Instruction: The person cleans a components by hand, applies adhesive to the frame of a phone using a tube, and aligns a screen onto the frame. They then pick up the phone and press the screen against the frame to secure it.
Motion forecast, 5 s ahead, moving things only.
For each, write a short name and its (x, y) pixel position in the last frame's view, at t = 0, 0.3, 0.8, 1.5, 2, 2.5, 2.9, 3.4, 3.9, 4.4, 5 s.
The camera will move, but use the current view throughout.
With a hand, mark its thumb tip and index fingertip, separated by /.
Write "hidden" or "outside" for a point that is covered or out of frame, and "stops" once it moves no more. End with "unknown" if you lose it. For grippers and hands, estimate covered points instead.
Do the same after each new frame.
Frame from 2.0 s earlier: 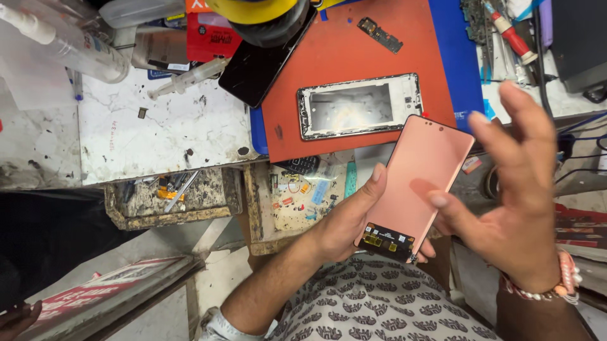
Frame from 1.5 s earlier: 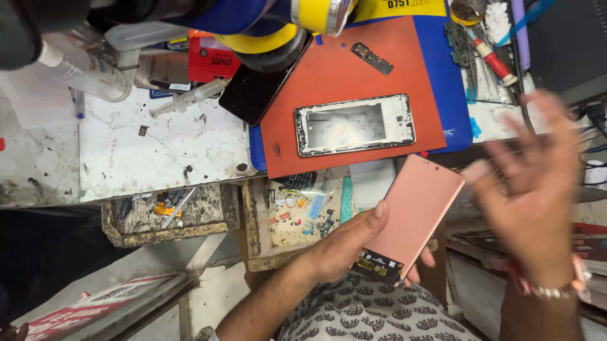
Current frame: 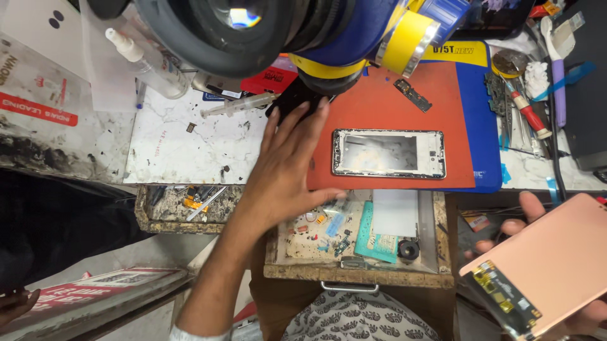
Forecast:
phone screen with copper-pink back: (543, 267) (544, 269) (563, 227) (445, 101) (428, 120) (425, 126) (419, 131) (416, 133) (417, 136) (414, 138) (403, 150)
open phone frame: (389, 153) (389, 153) (403, 161) (395, 153) stops
left hand: (345, 200)/(321, 103) (347, 189)/(334, 93) (376, 198)/(346, 114) (373, 176)/(322, 104) (375, 177)/(321, 105) (375, 179)/(322, 106) (375, 180)/(320, 107) (374, 179)/(320, 107) (374, 179)/(320, 107) (374, 179)/(320, 107) (373, 186)/(322, 109)
right hand: (591, 301)/(520, 216) (599, 303)/(516, 211) (598, 265)/(539, 187) (440, 148)/(444, 61) (433, 165)/(418, 85) (429, 168)/(413, 91) (428, 170)/(410, 99) (426, 173)/(407, 101) (426, 174)/(405, 106) (424, 177)/(403, 109) (416, 188)/(386, 124)

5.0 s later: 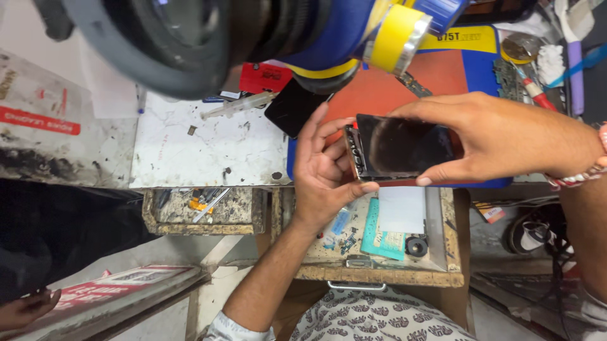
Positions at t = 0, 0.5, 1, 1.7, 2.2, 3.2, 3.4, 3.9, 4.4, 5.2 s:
phone screen with copper-pink back: (408, 147) (401, 153) (403, 157) (402, 159) (401, 144) (430, 199) stops
open phone frame: (399, 153) (397, 156) (401, 160) (400, 162) (399, 146) (428, 199) stops
left hand: (376, 185)/(322, 104) (376, 190)/(323, 107) (374, 194)/(325, 108) (371, 201)/(331, 119) (356, 191)/(337, 131) (370, 224)/(372, 193) (370, 224)/(373, 195) (374, 231)/(375, 196) stops
right hand: (421, 187)/(390, 119) (418, 192)/(384, 127) (415, 198)/(384, 130) (415, 197)/(381, 128) (411, 179)/(393, 110) (444, 225)/(435, 150) (449, 226)/(439, 153) stops

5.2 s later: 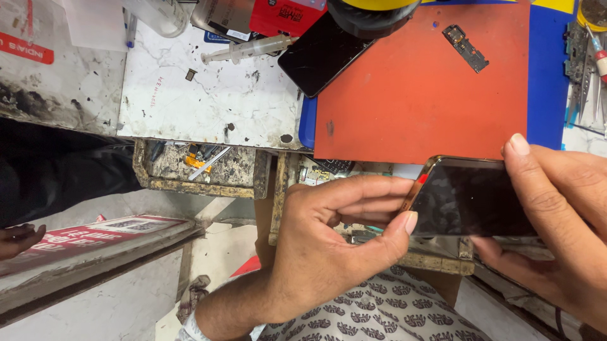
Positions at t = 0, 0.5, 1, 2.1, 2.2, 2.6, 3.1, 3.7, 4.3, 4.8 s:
phone screen with copper-pink back: (479, 197) (478, 198) (476, 198) (471, 199) (469, 198) (469, 199) (462, 204) (461, 203) (465, 200) (415, 200)
open phone frame: (477, 196) (476, 197) (474, 197) (469, 198) (467, 197) (467, 198) (460, 203) (460, 202) (464, 199) (416, 196)
left hand: (408, 223)/(414, 186) (403, 213)/(409, 185) (402, 209)/(410, 187) (400, 200)/(404, 196) (405, 202)/(406, 196) (403, 206)/(404, 201) (412, 202)/(407, 182) (411, 194)/(403, 184) (440, 224)/(426, 170) (332, 208)/(324, 182)
right hand: (485, 224)/(507, 142) (486, 223)/(505, 145) (484, 221)/(507, 148) (491, 224)/(503, 147) (491, 224)/(503, 146) (491, 227)/(499, 148) (488, 231)/(494, 151) (488, 231)/(489, 149) (474, 230)/(500, 146) (549, 231)/(558, 197)

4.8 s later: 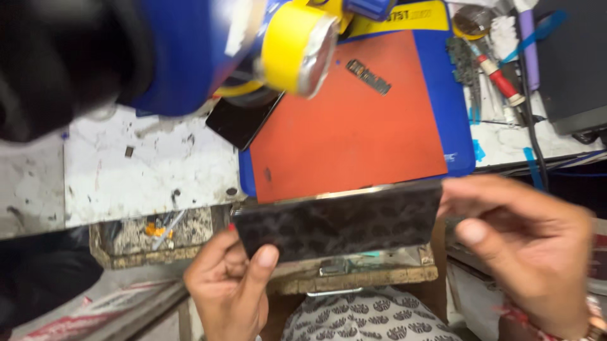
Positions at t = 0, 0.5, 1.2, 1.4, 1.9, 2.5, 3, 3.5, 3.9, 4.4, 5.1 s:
phone screen with copper-pink back: (340, 224) (334, 235) (348, 250) (348, 256) (338, 227) hidden hidden (377, 211) (374, 229) (409, 198) (401, 224)
open phone frame: (340, 220) (333, 231) (346, 244) (346, 248) (339, 221) (354, 184) (366, 211) (377, 201) (376, 222) (410, 192) (402, 219)
left hand: (270, 249)/(261, 224) (269, 252)/(260, 235) (284, 254)/(267, 243) (273, 257)/(266, 245) (283, 245)/(273, 228) (299, 241)/(291, 220) (314, 244)/(323, 231) (336, 217)/(332, 183) (330, 221)/(326, 196) (366, 237)/(365, 207) (363, 225)/(361, 221)
right hand: (453, 225)/(453, 192) (438, 234)/(442, 212) (439, 221)/(439, 196) (437, 226)/(431, 199) (417, 203)/(409, 194) (395, 152)/(396, 118) (408, 194)/(393, 186) (412, 194)/(411, 184) (411, 209)/(404, 199) (449, 178)/(446, 183) (432, 198)/(429, 195)

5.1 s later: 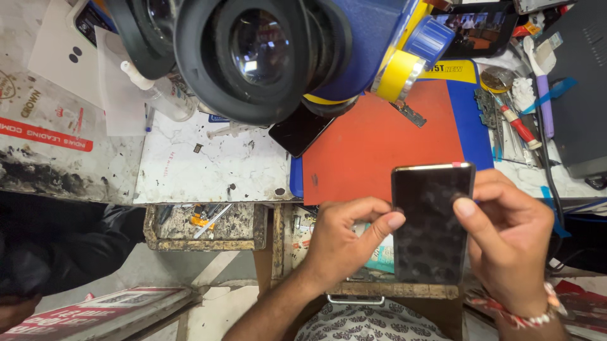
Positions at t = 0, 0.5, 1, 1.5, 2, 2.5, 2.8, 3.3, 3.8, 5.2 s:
phone screen with copper-pink back: (431, 224) (416, 234) (430, 208) hidden hidden hidden hidden hidden hidden hidden
open phone frame: (431, 223) (416, 233) (430, 207) (399, 163) stops
black smartphone: (303, 127) (303, 127) (303, 127) (303, 127) (303, 127) (303, 127) (321, 122) (316, 123) (405, 210) (400, 230)
left hand: (399, 219)/(395, 221) (391, 228)/(389, 231) (403, 257)/(387, 197) (355, 222)/(344, 188) (380, 188)/(377, 138) (372, 175)/(366, 136) (337, 119)/(322, 82) (331, 134)/(299, 91) (416, 240)/(374, 187) (362, 268)/(362, 209)
right hand: (458, 206)/(456, 203) (424, 254)/(429, 201) (432, 231)/(444, 181) (421, 173)/(414, 157) (415, 182)/(404, 160) (424, 197)/(406, 166) (424, 196)/(409, 168) (416, 203)/(420, 178) (413, 256)/(378, 228) (389, 262)/(401, 221)

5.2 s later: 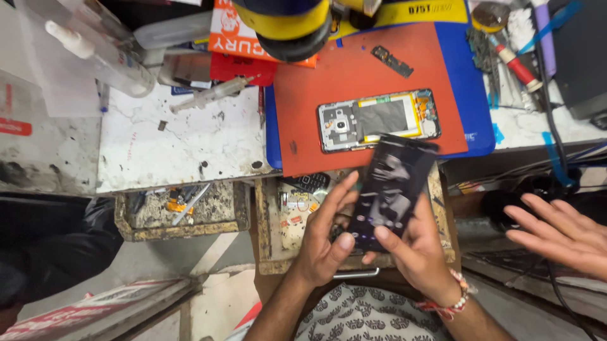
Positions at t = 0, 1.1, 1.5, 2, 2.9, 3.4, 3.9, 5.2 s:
black smartphone: (392, 194) (480, 201) outside hidden hidden hidden hidden hidden
left hand: (352, 237)/(350, 176) (379, 229)/(388, 206) (385, 179)/(386, 137) (422, 147)/(417, 93) (423, 139)/(416, 89) (422, 141)/(416, 90) (423, 140)/(415, 92) (421, 144)/(412, 101)
right hand: (383, 229)/(393, 185) (489, 223)/(499, 211) (529, 190)/(559, 172) (442, 103)/(443, 75) (435, 110)/(428, 86) (436, 114)/(429, 88) (441, 115)/(434, 87) (433, 93)/(433, 85)

